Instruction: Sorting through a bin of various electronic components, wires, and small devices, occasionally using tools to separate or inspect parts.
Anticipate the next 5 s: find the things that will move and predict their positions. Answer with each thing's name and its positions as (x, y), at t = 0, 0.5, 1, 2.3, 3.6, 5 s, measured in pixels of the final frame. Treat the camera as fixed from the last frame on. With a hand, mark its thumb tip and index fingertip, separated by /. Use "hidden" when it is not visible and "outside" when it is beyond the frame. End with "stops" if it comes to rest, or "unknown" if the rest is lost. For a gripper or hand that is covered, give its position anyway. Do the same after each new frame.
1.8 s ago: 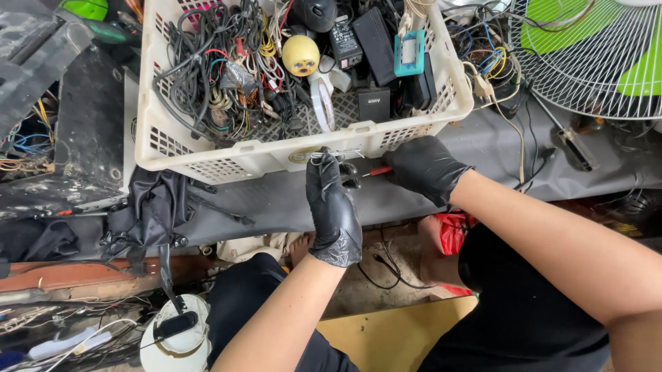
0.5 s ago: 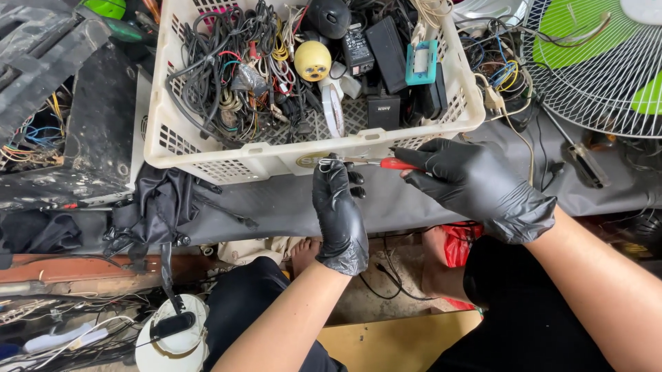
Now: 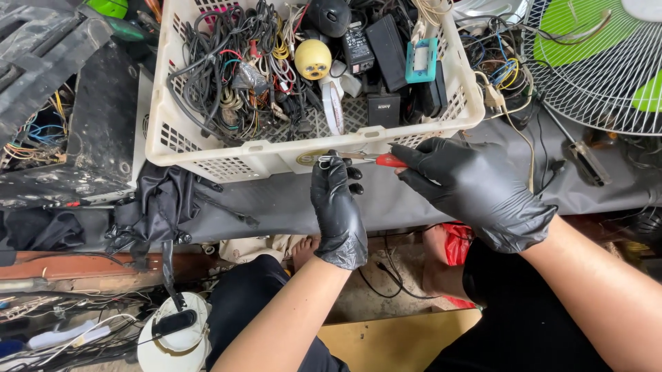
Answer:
red utility knife: (388, 160) (382, 163) (374, 167) (401, 177) stops
small white wire bundle: (329, 160) (329, 161) (342, 172) (400, 151) (434, 112) (431, 104)
left hand: (338, 162)/(343, 159) (341, 167)/(345, 159) (353, 176)/(355, 166) (407, 154)/(399, 142) (407, 106)/(430, 116) (409, 114)/(421, 112)
right hand: (411, 173)/(396, 150) (413, 180)/(402, 150) (407, 180)/(399, 152) (431, 154)/(421, 153) (469, 122)/(459, 117) (459, 111)/(459, 105)

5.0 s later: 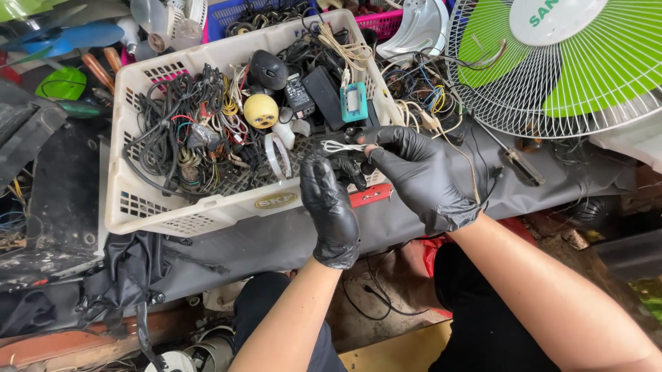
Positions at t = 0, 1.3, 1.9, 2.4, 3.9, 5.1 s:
left hand: (320, 160)/(334, 155) (355, 190)/(381, 186) (357, 196)/(375, 185) (339, 137)/(333, 128) (229, 128)/(225, 72) (236, 110)/(208, 77)
right hand: (367, 150)/(366, 145) (230, 72)/(224, 73) (258, 77)/(246, 65) (359, 187)/(362, 189) (312, 228)/(322, 217) (303, 238)/(310, 236)

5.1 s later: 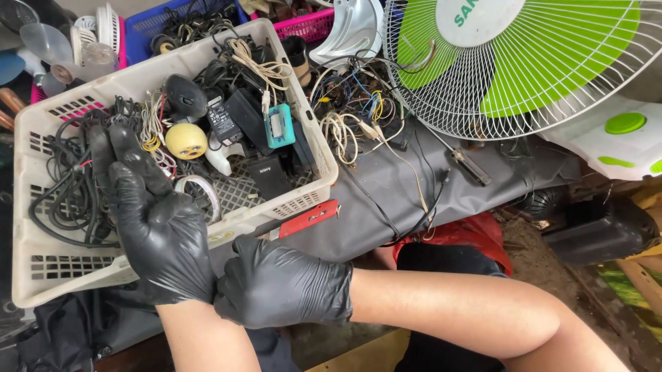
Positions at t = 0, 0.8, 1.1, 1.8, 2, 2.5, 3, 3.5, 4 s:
blue and yellow wire tangle with small switch: (374, 104) (368, 100) (364, 100) (359, 94) (365, 96) (352, 122) (320, 179) (315, 150) (336, 143)
left hand: (124, 175)/(92, 135) (75, 183)/(100, 166) (115, 178)/(92, 137) (26, 266)/(75, 113) (45, 256)/(94, 106) (298, 178)/(286, 151) (327, 209)/(310, 190) (308, 207)/(286, 174) (296, 217)/(289, 197)
right hand: (233, 296)/(239, 292) (369, 101)/(378, 99) (370, 105)/(375, 101) (370, 101)/(363, 92) (373, 71)/(370, 65) (368, 68)/(361, 79) (311, 120)/(310, 136) (321, 84)/(321, 103) (381, 55)/(373, 69)

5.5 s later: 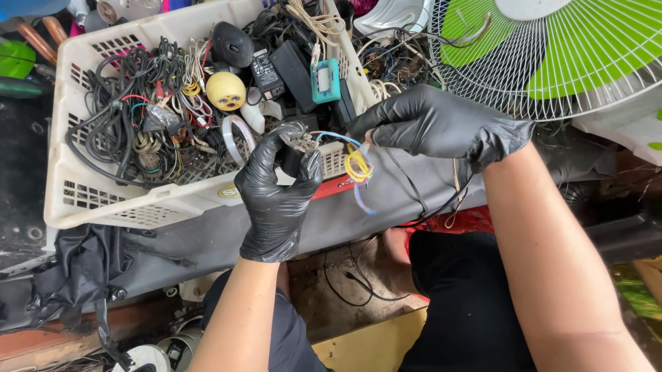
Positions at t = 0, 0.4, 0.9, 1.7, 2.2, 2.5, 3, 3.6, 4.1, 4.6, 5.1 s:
blue and yellow wire tangle with small switch: (354, 162) (344, 177) (337, 145) (352, 140) (352, 142) (348, 144) (372, 152) (363, 162) (353, 173) (345, 163) (351, 158)
left hand: (312, 158)/(298, 130) (322, 154)/(309, 134) (359, 163)/(345, 141) (340, 162)/(336, 136) (336, 161)/(337, 137) (336, 164)/(337, 139) (362, 180)/(355, 150) (361, 177)/(356, 148) (333, 162)/(336, 140) (343, 150)/(334, 130) (347, 151)/(336, 126)
right hand: (379, 143)/(359, 137) (356, 152)/(347, 149) (377, 86)/(367, 84) (408, 48)/(402, 50) (405, 42)/(399, 41) (404, 40)/(397, 35) (406, 67)/(401, 70) (391, 59)/(373, 62) (374, 77)/(356, 80) (367, 150)/(362, 139) (353, 125)/(353, 125)

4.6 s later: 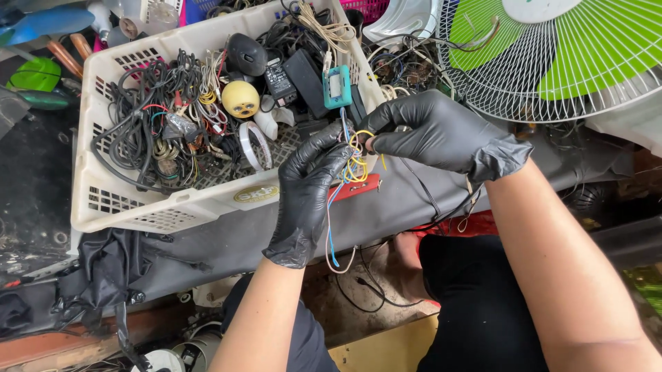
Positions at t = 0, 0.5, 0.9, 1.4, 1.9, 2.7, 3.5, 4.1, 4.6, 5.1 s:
blue and yellow wire tangle with small switch: (354, 162) (359, 157) (362, 160) (365, 161) (366, 154) (363, 120) (364, 126) (358, 125) (363, 116) (367, 129)
left hand: (351, 150)/(342, 131) (356, 151)/(345, 127) (353, 150)/(337, 128) (346, 150)/(349, 137) (346, 142)/(346, 134) (325, 151)/(322, 135) (336, 153)/(331, 138) (352, 144)/(337, 126) (338, 148)/(338, 136) (342, 160)/(343, 147)
right hand: (375, 149)/(369, 139) (361, 125)/(360, 126) (358, 130)/(358, 129) (369, 120)/(364, 121) (368, 143)/(372, 135) (423, 78)/(418, 88) (405, 76)/(411, 91) (375, 116)/(368, 104) (382, 103)/(375, 99) (376, 112)/(374, 110)

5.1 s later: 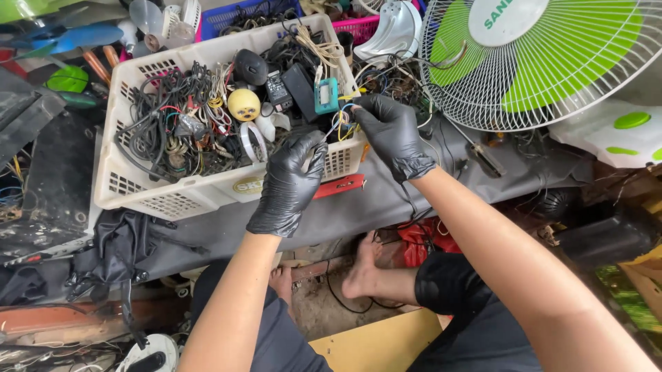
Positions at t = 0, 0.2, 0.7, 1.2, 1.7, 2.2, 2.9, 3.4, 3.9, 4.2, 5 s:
blue and yellow wire tangle with small switch: (343, 122) (336, 123) (335, 118) (346, 111) (351, 105) (323, 115) (341, 119) (345, 133) (342, 123) (337, 120) (329, 117)
left hand: (323, 147)/(323, 135) (327, 144)/(320, 129) (330, 136)/(324, 130) (321, 118)/(319, 118) (324, 113)/(322, 109) (316, 108)/(315, 105) (314, 108)/(315, 107) (318, 111)/(319, 106) (308, 104)/(309, 103) (307, 102)/(305, 103) (305, 98)/(301, 99)
right hand: (352, 110)/(350, 108) (350, 115)/(348, 112) (347, 112)/(345, 109) (378, 95)/(372, 100) (388, 93)/(385, 99) (333, 106)/(322, 104) (366, 100)/(361, 99) (369, 105)/(364, 114) (374, 114)/(374, 118) (355, 116)/(350, 115) (346, 108)/(338, 104)

